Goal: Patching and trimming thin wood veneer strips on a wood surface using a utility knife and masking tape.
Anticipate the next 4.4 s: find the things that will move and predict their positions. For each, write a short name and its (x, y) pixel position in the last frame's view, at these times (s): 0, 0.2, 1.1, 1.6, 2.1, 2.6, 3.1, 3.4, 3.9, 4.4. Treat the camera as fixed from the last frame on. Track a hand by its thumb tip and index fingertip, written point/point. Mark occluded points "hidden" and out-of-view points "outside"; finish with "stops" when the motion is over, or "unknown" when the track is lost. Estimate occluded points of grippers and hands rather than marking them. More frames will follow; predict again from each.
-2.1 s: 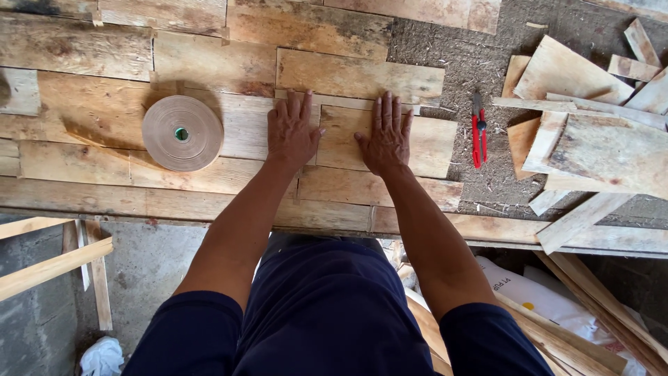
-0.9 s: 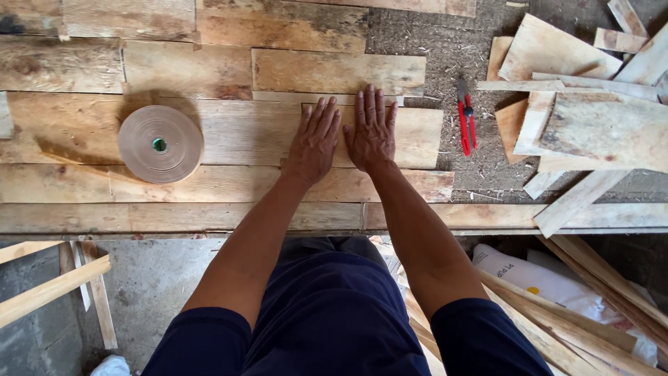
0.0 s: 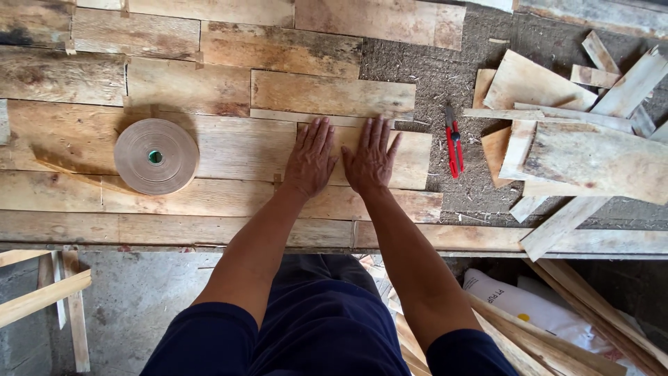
red utility knife: (454, 142) (454, 142) (454, 142) (454, 142) (454, 142) (460, 129) (456, 168) (432, 214) (411, 222) (377, 201)
yellow cup with sponge: hidden hidden hidden outside outside outside outside outside outside (103, 29)
left hand: (338, 155)/(330, 124) (337, 155)/(330, 125) (338, 158)/(329, 123) (341, 167)/(335, 129) (270, 269)/(256, 247) (153, 269)/(123, 266) outside outside outside (116, 48)/outside
right hand: (343, 147)/(371, 118) (346, 147)/(376, 119) (377, 224)/(402, 200) (401, 251)/(421, 232) (450, 163)/(456, 153) (455, 148)/(465, 142) (443, 184)/(460, 183) (417, 224)/(428, 224) (396, 238)/(404, 234) (364, 219)/(372, 214)

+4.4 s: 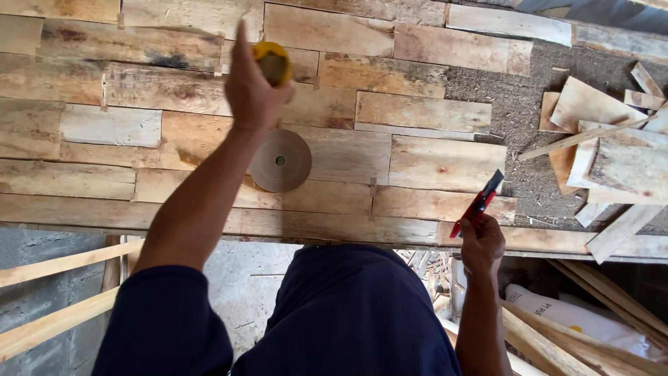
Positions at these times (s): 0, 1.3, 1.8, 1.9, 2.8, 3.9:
red utility knife: (479, 204) (470, 198) (401, 187) (376, 187) (302, 210) (317, 200)
yellow cup with sponge: (270, 66) (337, 97) stops
strip of perforated brown tape: hidden hidden hidden hidden (264, 250) (278, 234)
left hand: (289, 79)/(238, 23) (354, 121)/(311, 71) (227, 181)/(228, 173) (237, 183)/(239, 175) (282, 214)/(286, 197) (285, 208)/(283, 177)
right hand: (462, 222)/(469, 216) (459, 217)/(462, 210) (402, 205)/(400, 191) (380, 206)/(376, 194) (318, 214)/(319, 208) (335, 200)/(335, 197)

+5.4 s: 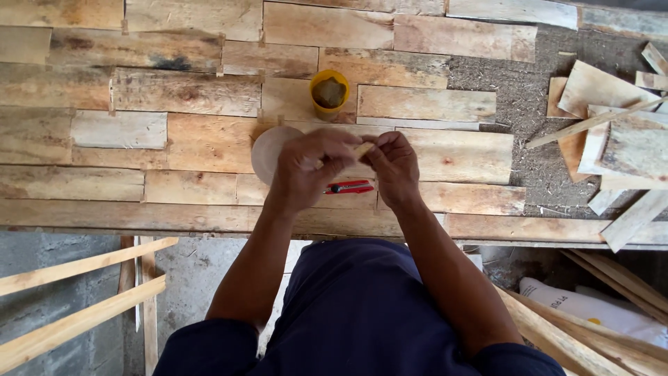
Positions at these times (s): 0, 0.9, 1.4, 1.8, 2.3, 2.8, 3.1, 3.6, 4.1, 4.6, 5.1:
strip of perforated brown tape: (357, 153) (426, 174) (351, 123) (319, 91) (316, 89) (301, 51) (309, 90) (331, 103) (303, 81) (317, 94) (300, 95)
left hand: (350, 155)/(350, 150) (405, 215)/(407, 212) (332, 119)/(324, 118) (301, 85)/(274, 87) (325, 91)/(288, 95) (303, 92)/(299, 94) (320, 91)/(298, 96) (318, 86)/(295, 102) (280, 86)/(293, 96) (298, 86)/(298, 98) (281, 89)/(283, 104)
right hand: (372, 146)/(377, 143) (447, 137)/(453, 137) (380, 136)/(379, 133) (337, 98)/(342, 95) (339, 104)/(349, 98) (340, 73)/(348, 64) (328, 97)/(336, 89) (347, 106)/(356, 97) (336, 88)/(340, 77) (335, 92)/(340, 68) (316, 130)/(311, 87)

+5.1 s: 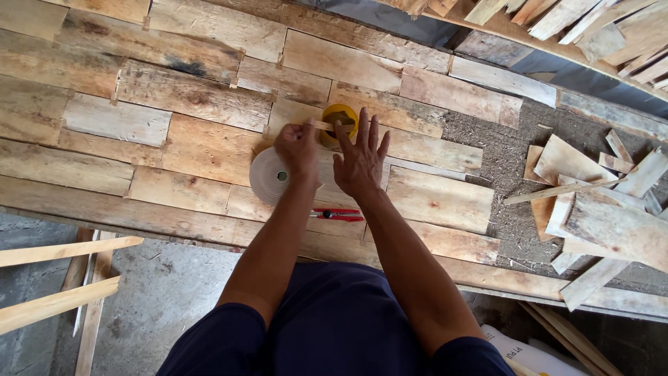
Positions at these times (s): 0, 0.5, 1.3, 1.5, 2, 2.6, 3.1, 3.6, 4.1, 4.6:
red utility knife: (334, 214) (334, 214) (334, 214) (334, 214) (332, 212) (342, 222) (405, 223) (409, 189) (397, 192) (394, 196)
strip of perforated brown tape: (326, 126) (313, 115) (267, 124) (290, 169) (254, 185) (271, 205) (321, 224) (385, 235) stops
left hand: (309, 118)/(308, 132) (304, 111)/(304, 119) (277, 123)/(273, 130) (289, 157)/(281, 157) (257, 181)/(250, 181) (271, 199)/(262, 195) (339, 211)/(337, 209) (384, 216)/(383, 217) (385, 215)/(383, 219) (385, 212)/(378, 219)
right hand: (336, 159)/(338, 120) (338, 151)/(358, 110) (349, 154)/(344, 116) (337, 171)/(336, 153) (340, 224)/(338, 208) (350, 221)/(352, 217) (402, 225)/(405, 224) (401, 208)/(400, 199) (395, 208)/(396, 198) (391, 205)/(394, 195)

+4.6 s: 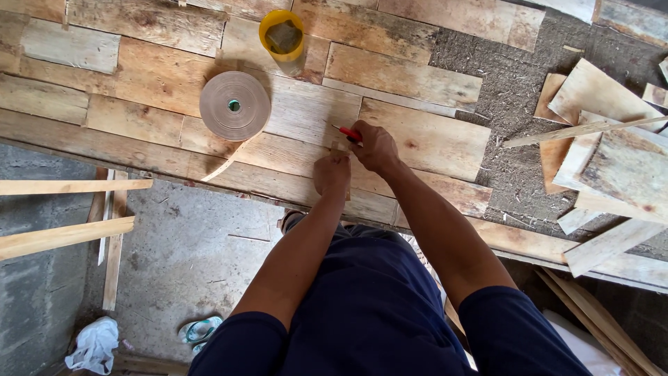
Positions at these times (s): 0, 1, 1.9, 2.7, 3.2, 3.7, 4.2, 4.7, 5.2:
red utility knife: (353, 134) (349, 134) (352, 133) (351, 136) (368, 139) (372, 157) (370, 159) stops
right hand: (350, 146)/(355, 134) (349, 146)/(357, 134) (351, 146)/(360, 131) (350, 150)/(359, 133) (363, 153)/(375, 134) (376, 165)/(375, 153) (373, 166)/(370, 154) (368, 163)/(369, 153) (366, 164)/(370, 157)

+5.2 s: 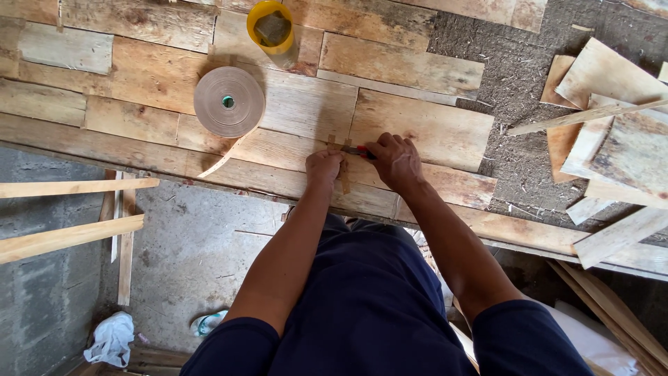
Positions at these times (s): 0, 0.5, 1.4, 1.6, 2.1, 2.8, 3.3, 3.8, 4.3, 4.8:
red utility knife: (364, 151) (367, 136) (347, 129) (345, 150) (353, 146) (351, 129) (342, 87) (330, 54) stops
strip of perforated brown tape: (343, 173) (323, 177) (282, 158) (283, 156) (326, 155) (332, 145) (333, 112) (323, 87) (324, 82) (322, 82)
left hand: (342, 154)/(343, 154) (320, 151)/(321, 152) (274, 134)/(282, 134) (281, 136)/(285, 135) (329, 151)/(331, 151) (339, 142)/(336, 143) (339, 108)/(334, 118) (326, 89)/(326, 99) (325, 86)/(325, 99) (324, 80)/(325, 98)
right hand: (365, 157)/(368, 149) (359, 149)/(374, 140) (338, 143)/(358, 133) (336, 160)/(353, 148) (334, 148)/(336, 135) (341, 140)/(349, 133) (335, 102)/(343, 93) (326, 70)/(336, 59) stops

